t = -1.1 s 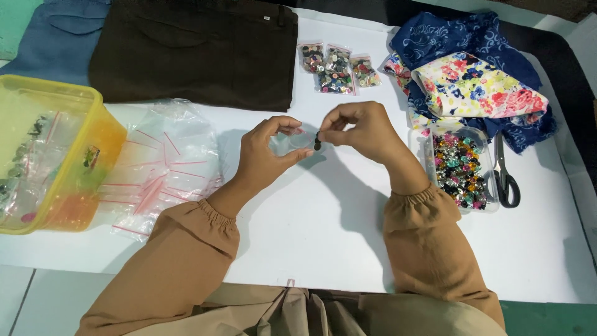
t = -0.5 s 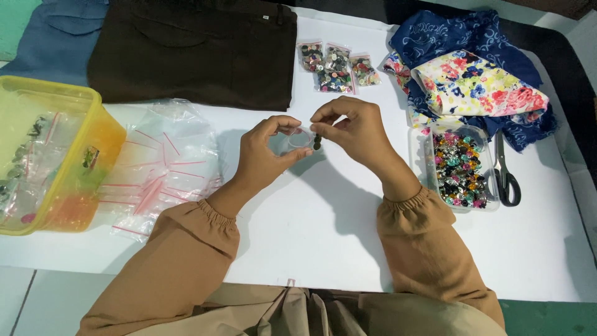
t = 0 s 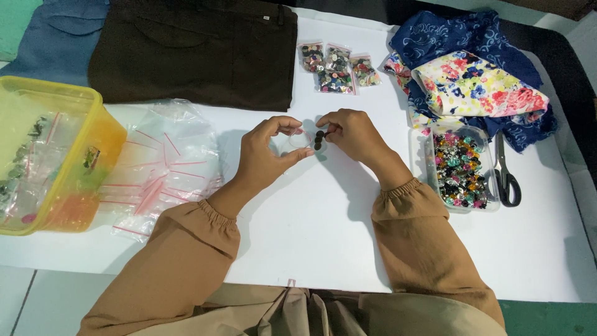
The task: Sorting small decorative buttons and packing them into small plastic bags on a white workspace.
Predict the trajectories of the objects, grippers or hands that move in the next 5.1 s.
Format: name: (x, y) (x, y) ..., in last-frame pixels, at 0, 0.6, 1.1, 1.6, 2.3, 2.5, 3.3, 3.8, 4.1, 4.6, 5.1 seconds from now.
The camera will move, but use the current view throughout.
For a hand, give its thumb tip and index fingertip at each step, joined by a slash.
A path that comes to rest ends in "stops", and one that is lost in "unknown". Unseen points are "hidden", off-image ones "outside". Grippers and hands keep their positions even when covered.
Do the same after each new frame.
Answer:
small clear zip bag: (296, 142) (296, 142) (295, 142) (295, 142) (295, 143) (297, 142) (296, 142) (296, 143) (296, 143) (302, 156) (287, 159)
left hand: (311, 151)/(299, 127) (311, 150)/(300, 126) (312, 151)/(300, 126) (311, 151)/(300, 127) (314, 151)/(299, 127) (312, 152)/(299, 126) (312, 151)/(299, 125) (313, 151)/(299, 126) (306, 143)/(302, 118) (293, 137)/(302, 110) (286, 139)/(293, 134)
right hand: (330, 136)/(322, 125) (327, 135)/(319, 130) (324, 141)/(318, 131) (324, 145)/(321, 139) (307, 132)/(304, 118) (322, 134)/(315, 122) (319, 133)/(315, 127) (312, 130)/(299, 120) (314, 138)/(307, 132) (306, 142)/(303, 136) (295, 141)/(291, 119)

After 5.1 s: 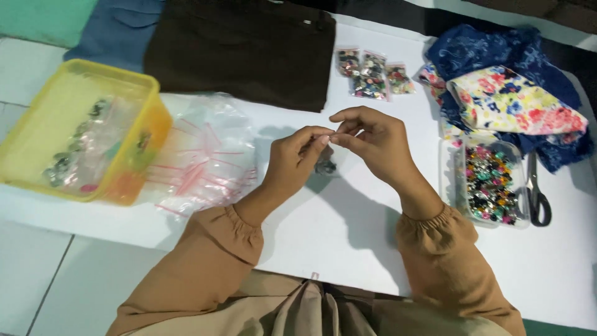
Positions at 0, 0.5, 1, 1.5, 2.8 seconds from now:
small clear zip bag: (325, 157) (207, 174) (66, 155) (84, 150) hidden
left hand: (326, 138)/(333, 134) (212, 182)/(190, 158) (47, 130)/(48, 131) (65, 155)/(63, 148) (464, 189)/(466, 188)
right hand: (334, 140)/(332, 119) (213, 167)/(208, 152) (83, 126)/(67, 132) (110, 133)/(104, 151) (517, 186)/(510, 172)

